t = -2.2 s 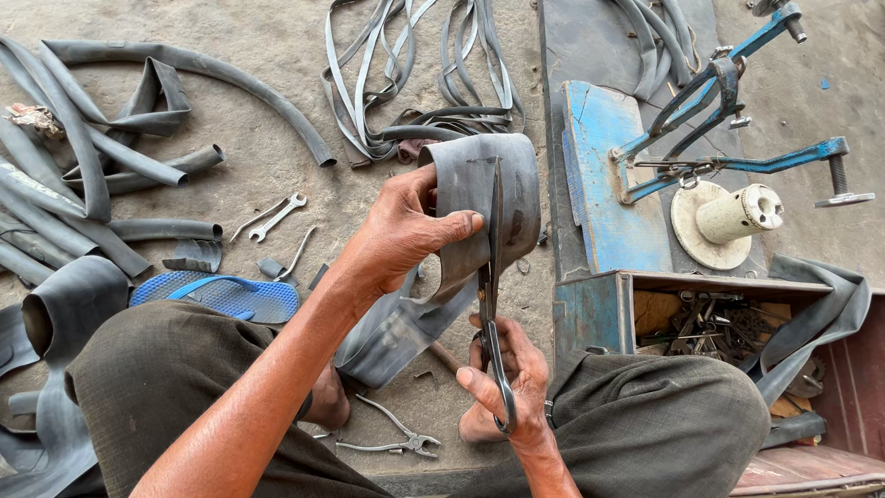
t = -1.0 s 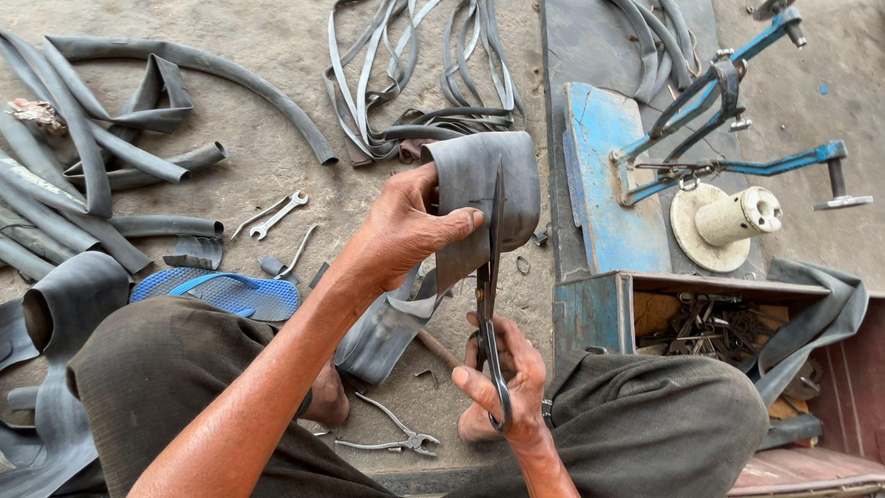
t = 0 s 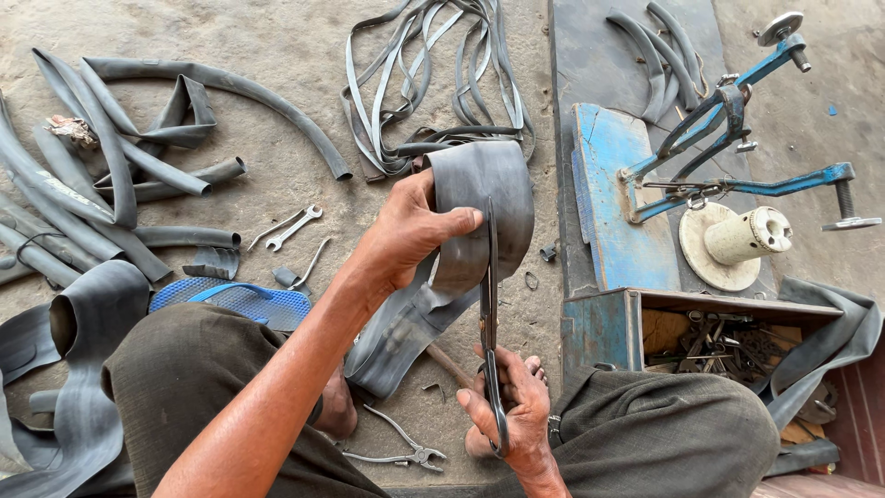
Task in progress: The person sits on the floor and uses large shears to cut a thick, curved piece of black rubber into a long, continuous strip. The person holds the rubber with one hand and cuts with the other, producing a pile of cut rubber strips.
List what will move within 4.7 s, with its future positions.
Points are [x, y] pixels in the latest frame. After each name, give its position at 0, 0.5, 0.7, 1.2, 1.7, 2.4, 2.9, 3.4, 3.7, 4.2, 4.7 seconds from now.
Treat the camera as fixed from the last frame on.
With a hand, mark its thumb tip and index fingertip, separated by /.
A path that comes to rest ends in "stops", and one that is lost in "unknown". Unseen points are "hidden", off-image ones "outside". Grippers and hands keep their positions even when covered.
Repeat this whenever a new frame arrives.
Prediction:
large metal shears: [489, 321] [493, 303] [492, 302] [490, 311] [491, 305] [489, 304] [486, 319] [489, 304] [488, 307] [479, 319] [486, 304]
left hand: [479, 218]/[482, 187] [485, 241]/[489, 203] [485, 241]/[488, 202] [473, 214]/[481, 197] [487, 238]/[492, 202] [483, 238]/[487, 203] [476, 225]/[481, 201] [480, 236]/[483, 208] [478, 236]/[483, 202] [460, 206]/[466, 180] [476, 236]/[480, 202]
right hand: [460, 392]/[481, 347] [466, 378]/[479, 326] [466, 375]/[482, 329] [463, 385]/[481, 340] [465, 383]/[480, 332] [460, 375]/[479, 332] [460, 394]/[480, 345] [462, 378]/[479, 330] [460, 377]/[479, 332] [455, 390]/[474, 344] [460, 383]/[476, 328]

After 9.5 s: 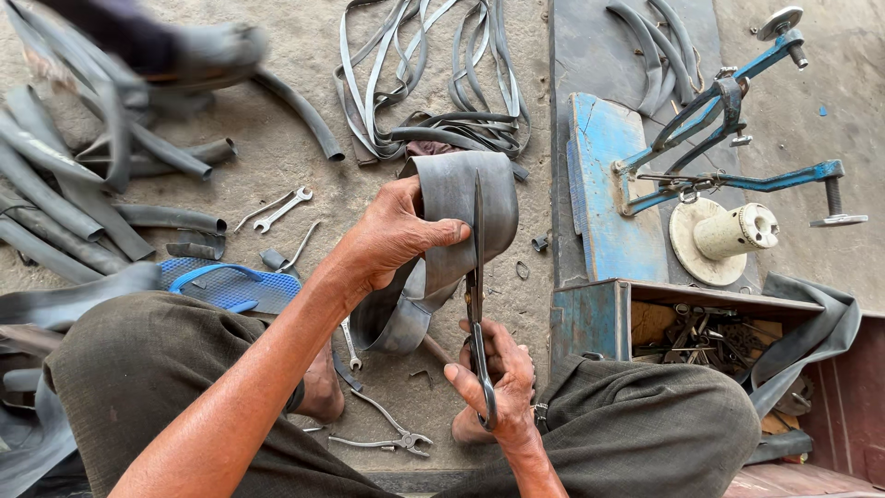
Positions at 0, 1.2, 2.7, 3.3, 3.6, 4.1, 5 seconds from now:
wide gray-black rubber strip: [460, 241] [456, 236] [452, 239] [449, 240] [439, 238] [443, 234] [435, 239]
left hand: [467, 231]/[470, 195] [465, 233]/[466, 197] [460, 234]/[464, 200] [461, 238]/[465, 200] [444, 207]/[447, 192] [452, 236]/[457, 207] [442, 228]/[438, 207]

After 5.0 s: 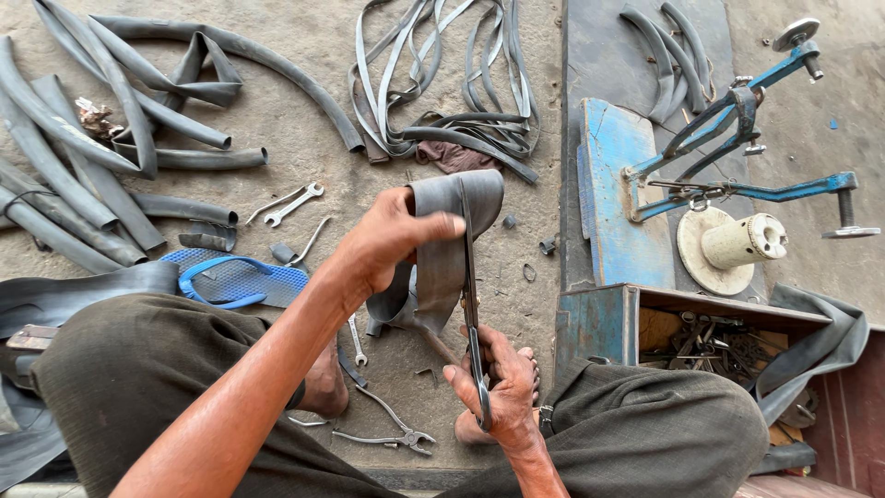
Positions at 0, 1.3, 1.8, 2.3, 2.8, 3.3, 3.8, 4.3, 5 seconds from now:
wide gray-black rubber strip: [448, 242] [454, 231] [444, 235] [439, 219] [460, 224] [455, 223] [445, 216] [460, 228] [445, 222]
left hand: [456, 231]/[452, 210] [462, 231]/[464, 201] [452, 225]/[457, 205] [443, 206]/[439, 182] [462, 227]/[464, 197] [460, 228]/[464, 193] [452, 201]/[456, 175] [467, 231]/[469, 192] [446, 190]/[447, 176]

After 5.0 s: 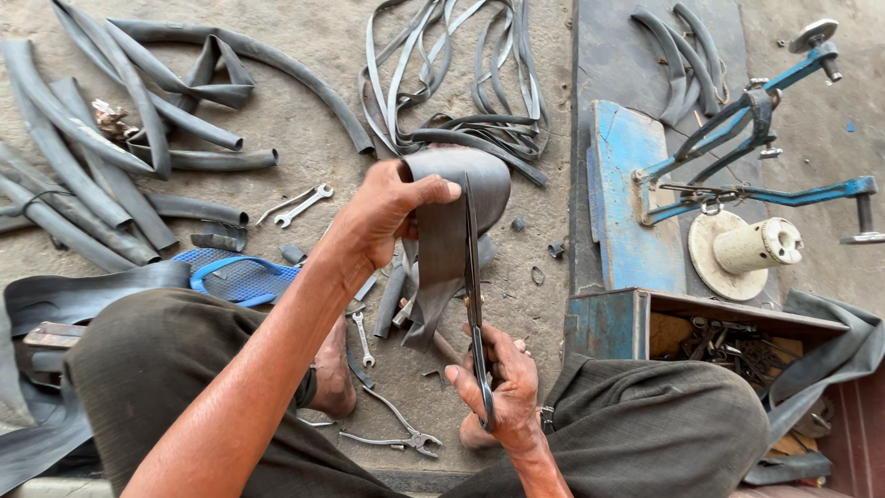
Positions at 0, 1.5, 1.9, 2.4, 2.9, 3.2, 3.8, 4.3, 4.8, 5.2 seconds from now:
large metal shears: [474, 304] [477, 304] [487, 291] [487, 292] [484, 295] [481, 297] [478, 299] [487, 289] [490, 291] [486, 300]
wide gray-black rubber strip: [451, 224] [455, 219] [476, 234] [479, 231] [465, 228] [466, 221] [460, 231] [474, 235] [475, 233] [463, 231]
left hand: [452, 193]/[454, 178] [459, 196]/[461, 163] [478, 235]/[489, 189] [480, 238]/[484, 192] [471, 204]/[469, 174] [468, 204]/[468, 174] [466, 203]/[470, 177] [480, 229]/[485, 187] [482, 230]/[485, 182] [470, 194]/[473, 173]

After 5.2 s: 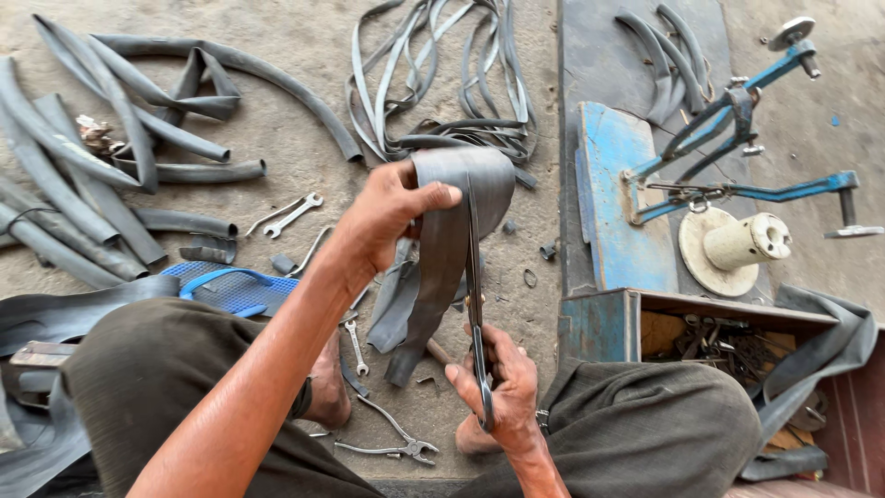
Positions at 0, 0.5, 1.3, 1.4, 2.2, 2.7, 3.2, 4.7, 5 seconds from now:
left hand: [454, 198]/[457, 177] [466, 220]/[468, 176] [458, 207]/[457, 194] [456, 203]/[458, 180] [471, 234]/[471, 193] [456, 204]/[462, 184] [467, 231]/[470, 186] [468, 227]/[471, 183] [459, 221]/[465, 198]

